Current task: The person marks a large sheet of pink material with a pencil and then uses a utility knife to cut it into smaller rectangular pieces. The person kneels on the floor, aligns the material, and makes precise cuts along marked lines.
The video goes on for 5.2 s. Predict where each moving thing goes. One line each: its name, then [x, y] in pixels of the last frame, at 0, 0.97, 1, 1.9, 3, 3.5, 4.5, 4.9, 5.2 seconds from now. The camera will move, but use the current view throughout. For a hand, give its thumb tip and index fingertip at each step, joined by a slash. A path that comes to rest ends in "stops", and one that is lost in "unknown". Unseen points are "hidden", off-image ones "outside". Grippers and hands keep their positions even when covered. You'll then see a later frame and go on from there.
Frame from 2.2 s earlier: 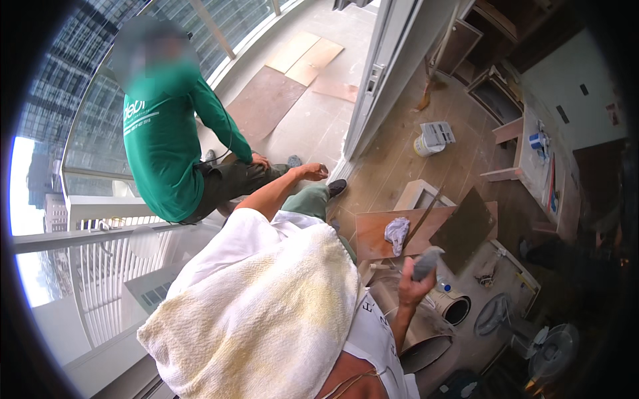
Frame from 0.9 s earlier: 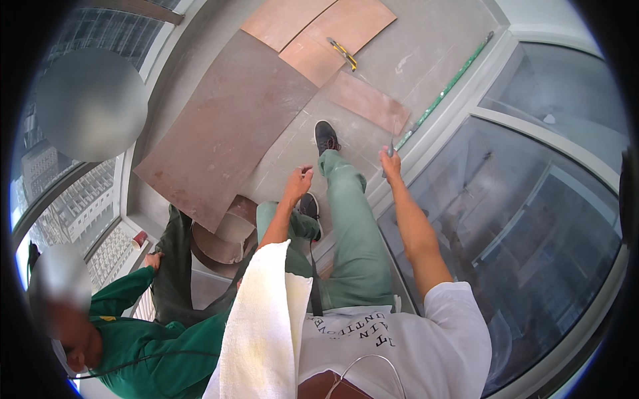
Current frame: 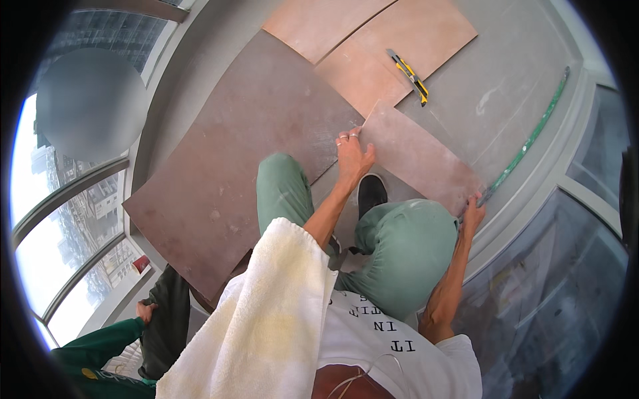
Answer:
gray-handled knife: [481, 199] [334, 131] [335, 131] [335, 128] [264, 40] [261, 40] [326, 95] [346, 108] [294, 44]
small narrow plywood board: [421, 158] [280, 92] [281, 93] [281, 88] stops
left hand: [368, 143]/[355, 126] [246, 68]/[228, 64] [246, 67]/[228, 63] [246, 65]/[229, 60] [266, 56]/[255, 48] [272, 59]/[255, 47] [278, 79]/[256, 46] [277, 79]/[255, 47] unknown
right hand: [469, 194]/[474, 190] [326, 141]/[331, 129] [326, 141]/[331, 127] [327, 137]/[331, 122] [269, 48]/[278, 46] [268, 48]/[276, 45] [328, 102]/[335, 98] [352, 116]/[360, 112] [300, 52]/[310, 49]

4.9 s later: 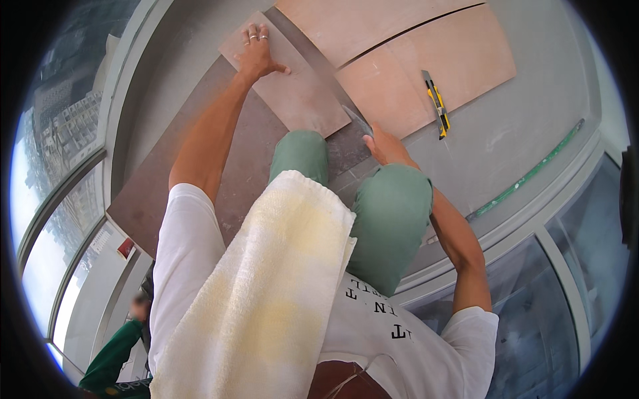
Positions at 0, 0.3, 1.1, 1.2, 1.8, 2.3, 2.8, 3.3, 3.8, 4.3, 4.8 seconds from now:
gray-handled knife: [360, 123] [315, 37] [275, 24] [280, 26] [299, 40] [278, 26] [314, 66] [343, 102] [276, 22] [288, 36] [340, 98]
right hand: [366, 134]/[375, 129] [322, 51]/[334, 47] [283, 36]/[292, 32] [289, 41]/[297, 37] [304, 56]/[315, 52] [283, 40]/[294, 34] [321, 83]/[329, 79] [343, 107]/[352, 100] [282, 35]/[293, 31] [293, 48]/[302, 44] [337, 107]/[344, 101]

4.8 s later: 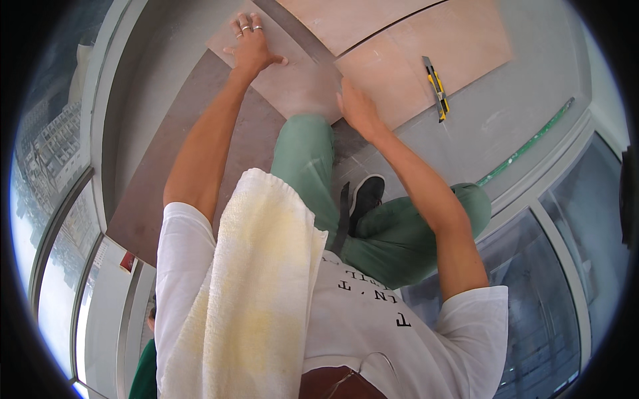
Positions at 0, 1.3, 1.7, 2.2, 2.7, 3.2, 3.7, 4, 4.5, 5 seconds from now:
gray-handled knife: [339, 88] [498, 99] [517, 106] [497, 133] stops
small narrow plywood board: [282, 68] [282, 68] [282, 68] [282, 68] [282, 68] [282, 68] [282, 68] [282, 68] [273, 74] [299, 96]
large pinkish-brown sheet: [235, 130] [235, 130] [235, 130] [408, 33] [364, 25] [358, 27] [340, 25] [364, 55] [346, 65] [346, 65]
wide plywood panel: [354, 17] [458, 16] [493, 34] [522, 63] stops
long plywood panel: [427, 60] [511, 55] [553, 86] stops
left hand: [283, 62]/[255, 17] [426, 7]/outside [481, 58]/[469, 39] [481, 107]/[494, 105] [251, 27]/[240, 14] [257, 26]/[245, 12] [258, 24]/[245, 10] [262, 21]/[247, 5] [242, 26]/[214, 11] [266, 47]/[236, 32]
right hand: [337, 97]/[344, 90] [485, 102]/[496, 99] [506, 109]/[511, 111] [528, 99]/[535, 100] unknown

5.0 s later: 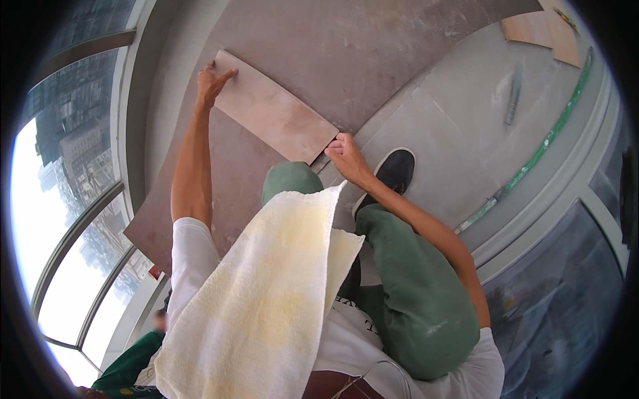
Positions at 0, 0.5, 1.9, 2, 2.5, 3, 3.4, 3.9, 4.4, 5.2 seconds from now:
gray-handled knife: [513, 97] [513, 97] [510, 78] [521, 88] [338, 104] [288, 85] [330, 117] [376, 155] [330, 104] [370, 145]
small narrow plywood board: [273, 108] [285, 118] [281, 118] [289, 109] [272, 110] stops
left hand: [237, 70]/[215, 63] [246, 72]/[222, 64] [253, 82]/[222, 67] [259, 80]/[226, 65] [296, 105]/[260, 73] [297, 110]/[260, 76] [297, 107]/[261, 75] stops
right hand: [326, 150]/[334, 138] [341, 153]/[345, 150] [502, 88]/[520, 90] [506, 94]/[521, 97] [341, 112]/[351, 108] [303, 100]/[313, 96] [338, 128]/[346, 123] [380, 165]/[385, 152] [334, 114]/[344, 109] [370, 151]/[376, 144]

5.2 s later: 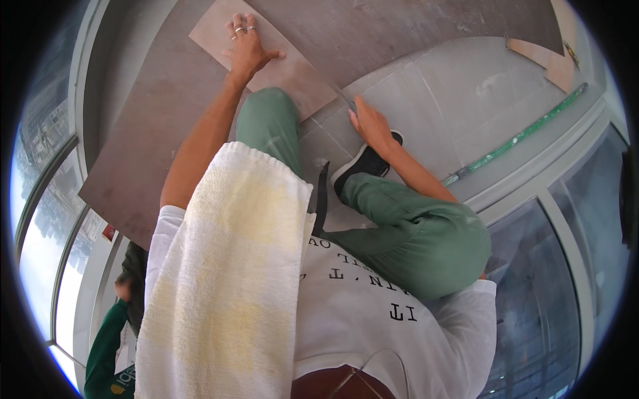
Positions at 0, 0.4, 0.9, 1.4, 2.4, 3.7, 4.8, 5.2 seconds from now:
gray-handled knife: [350, 104] [355, 109] [279, 26] [350, 107] [445, 105] stops
large pinkish-brown sheet: [295, 42] [295, 42] [295, 42] [295, 42] [295, 42] [295, 42] [276, 31] [273, 46]
yellow and black utility knife: [572, 55] [572, 55] [572, 55] [572, 55] [572, 55] [571, 48] outside outside
left hand: [281, 52]/[250, 16] [279, 51]/[248, 14] [282, 55]/[250, 17] [280, 53]/[250, 15] [277, 57]/[249, 16] [232, 62]/[221, 35] outside outside
right hand: [349, 110]/[355, 104] [353, 114]/[360, 105] [293, 45]/[302, 42] [352, 117]/[360, 111] [468, 123]/[473, 119] [567, 55]/[573, 55] outside outside

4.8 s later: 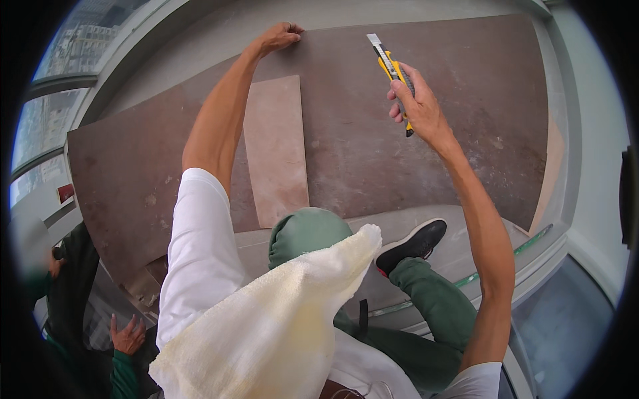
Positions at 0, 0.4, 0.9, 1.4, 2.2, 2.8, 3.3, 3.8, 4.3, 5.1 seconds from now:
large pinkish-brown sheet: [324, 130] [316, 141] [316, 141] [324, 150] [331, 154] [323, 158] [321, 160] [317, 160] stops
yellow and black utility knife: [392, 80] [316, 52] [311, 56] [337, 126] [344, 130] [338, 135] [339, 146] [339, 153] [338, 165] [348, 173]
left hand: [299, 36]/[301, 34] [300, 43]/[303, 40] [303, 42]/[305, 38] [297, 40]/[300, 38] [321, 98]/[330, 88] [324, 102]/[324, 93] [327, 99]/[328, 91] [325, 105]/[326, 95] [321, 109]/[325, 97] [324, 127]/[324, 117]
right hand: [395, 83]/[396, 71] [316, 62]/[328, 52] [313, 67]/[328, 61] [342, 132]/[347, 120] [346, 139]/[352, 128] [339, 144]/[348, 137] [341, 156]/[350, 148] [339, 165]/[348, 154] [340, 174]/[350, 166] [351, 183]/[358, 165]

